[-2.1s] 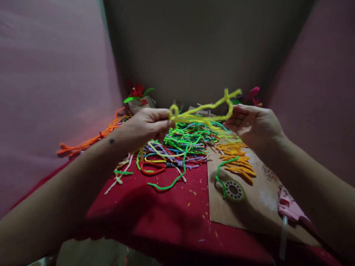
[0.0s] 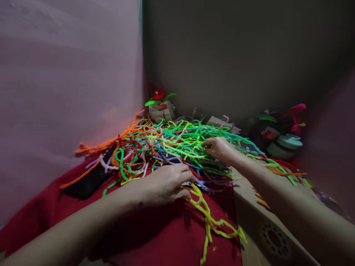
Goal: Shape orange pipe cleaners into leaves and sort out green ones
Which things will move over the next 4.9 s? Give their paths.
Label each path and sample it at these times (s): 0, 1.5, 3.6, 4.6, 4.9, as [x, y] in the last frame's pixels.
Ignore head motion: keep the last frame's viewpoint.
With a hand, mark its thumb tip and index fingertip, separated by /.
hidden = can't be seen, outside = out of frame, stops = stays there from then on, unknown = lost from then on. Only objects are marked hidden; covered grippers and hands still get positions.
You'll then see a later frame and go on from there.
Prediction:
bunch of yellow pipe cleaners: [206, 213] [201, 204] stops
yellow pipe cleaner: hidden hidden [224, 122] [189, 145] [188, 148]
left hand: [191, 196]/[194, 189] [183, 144]/[188, 141] [185, 151]/[188, 147] [171, 129]/[172, 137] [167, 132]/[166, 139]
right hand: [207, 149]/[201, 147] [213, 145]/[207, 144] [242, 123]/[238, 122] [212, 156]/[210, 158] [214, 158]/[212, 161]

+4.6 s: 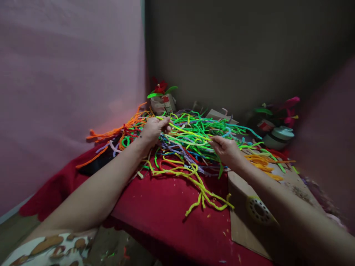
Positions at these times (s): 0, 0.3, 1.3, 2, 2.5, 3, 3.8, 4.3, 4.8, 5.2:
yellow pipe cleaner: [189, 133] [188, 137] [199, 136] [190, 134] [183, 136] hidden hidden hidden hidden hidden
left hand: [172, 118]/[173, 125] [169, 122]/[167, 128] [181, 131]/[183, 122] [177, 122]/[180, 126] [168, 121]/[168, 118] [189, 148]/[192, 139] [193, 152]/[194, 142] [169, 128]/[171, 125] [156, 128]/[156, 127] [154, 123]/[154, 122]
right hand: [209, 143]/[208, 146] [211, 146]/[209, 149] [229, 145]/[222, 148] [206, 140]/[202, 143] [201, 142]/[199, 144] [199, 131]/[197, 132] [202, 137]/[199, 138] [199, 174]/[194, 174] [205, 191]/[194, 177] [205, 190]/[193, 181]

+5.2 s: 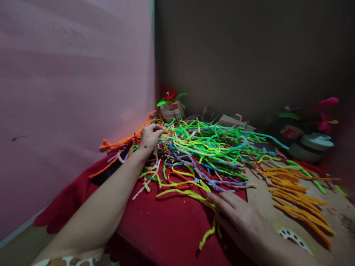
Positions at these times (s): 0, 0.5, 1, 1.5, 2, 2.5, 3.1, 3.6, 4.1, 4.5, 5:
bunch of yellow pipe cleaners: [206, 199] [203, 198] [204, 200] [205, 200] [210, 199] [212, 191] [219, 179] [217, 184] [221, 187] [221, 186] [226, 188]
left hand: [163, 131]/[163, 130] [157, 127]/[156, 125] [158, 125]/[158, 122] [183, 138]/[183, 137] [208, 189]/[206, 191] [215, 172]/[211, 177] [207, 171]/[209, 164] [210, 184]/[212, 181] [198, 148]/[197, 152] [199, 148]/[196, 152] [222, 171]/[221, 175]
right hand: [220, 211]/[206, 198] [220, 212]/[206, 202] [220, 215]/[206, 205] [219, 215]/[210, 213] [222, 214]/[214, 210] [234, 214]/[222, 209] [228, 201]/[227, 196] [226, 203]/[227, 203] [227, 205]/[231, 209] [235, 188]/[237, 194] [234, 199]/[231, 195]

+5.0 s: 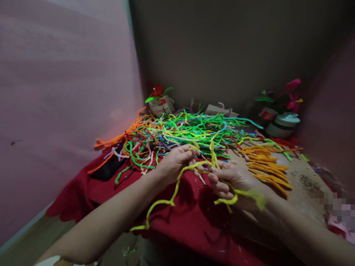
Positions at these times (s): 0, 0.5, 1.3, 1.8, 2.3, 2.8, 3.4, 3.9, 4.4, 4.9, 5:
bunch of yellow pipe cleaners: [204, 164] [205, 158] [193, 159] [189, 150] [187, 144] [195, 173] [197, 179] [194, 186] stops
yellow pipe cleaner: hidden hidden hidden hidden hidden hidden [214, 130] [197, 145] [201, 138] [187, 138] [186, 140]
left hand: [199, 150]/[200, 155] [196, 159]/[203, 142] [167, 128]/[169, 131] [159, 121]/[155, 124] [146, 123]/[137, 129] [176, 145]/[171, 147] [181, 143]/[179, 146] [193, 132]/[200, 142] [198, 138]/[196, 129] [167, 123]/[164, 125] [164, 122]/[161, 124]
right hand: [209, 171]/[207, 169] [216, 169]/[223, 167] [207, 174]/[211, 174] [209, 169]/[209, 173] [212, 167]/[210, 170] [205, 157]/[201, 154] [209, 143]/[204, 146] [197, 150]/[193, 155] [196, 151]/[195, 157] [206, 146]/[202, 154] [205, 148]/[202, 155]

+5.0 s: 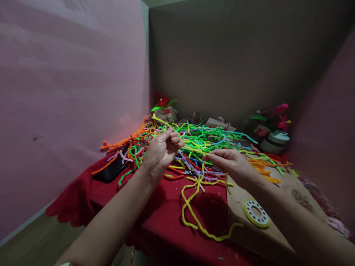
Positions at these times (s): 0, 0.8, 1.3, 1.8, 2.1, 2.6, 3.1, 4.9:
yellow pipe cleaner: [192, 148] [185, 148] [205, 130] [204, 172] [208, 176] [219, 163] [211, 144] [90, 227]
left hand: [173, 130]/[171, 132] [152, 126]/[145, 130] [162, 130]/[156, 132] [176, 138]/[173, 140] [174, 140]/[169, 141] [177, 139]/[173, 139] [174, 142]/[171, 139] [56, 159]/[76, 149]
right hand: [209, 156]/[205, 162] [212, 163]/[214, 171] [227, 142]/[214, 150] [203, 139]/[197, 138] [191, 165]/[180, 153] [199, 162]/[191, 152] [204, 127]/[200, 164] [204, 174]/[200, 174]

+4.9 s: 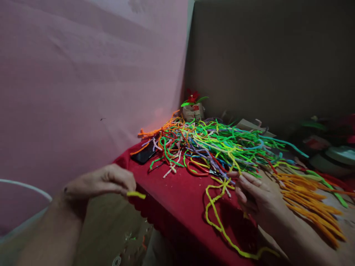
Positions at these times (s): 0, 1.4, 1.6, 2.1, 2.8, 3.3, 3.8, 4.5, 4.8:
bunch of yellow pipe cleaners: [219, 197] [219, 197] [219, 197] [219, 197] [219, 197] [219, 197] [219, 197] [235, 181] [231, 179]
yellow pipe cleaner: [134, 194] [212, 159] [214, 155] [215, 157] [212, 156] [220, 155] [188, 145] [196, 196] [210, 208]
left hand: [117, 135]/[128, 130] [195, 132]/[195, 131] [193, 128]/[194, 127] [193, 130]/[190, 129] [185, 120]/[192, 123] [176, 126]/[182, 127] [173, 115]/[174, 113] [210, 157]/[210, 158] [237, 170]/[224, 172]
right hand: [237, 176]/[229, 175] [234, 187]/[225, 192] [242, 183]/[231, 184] [245, 181]/[248, 196] [243, 182]/[245, 192] [269, 174]/[278, 185] [223, 193]/[228, 212] [237, 197]/[230, 193] [236, 203]/[224, 197]

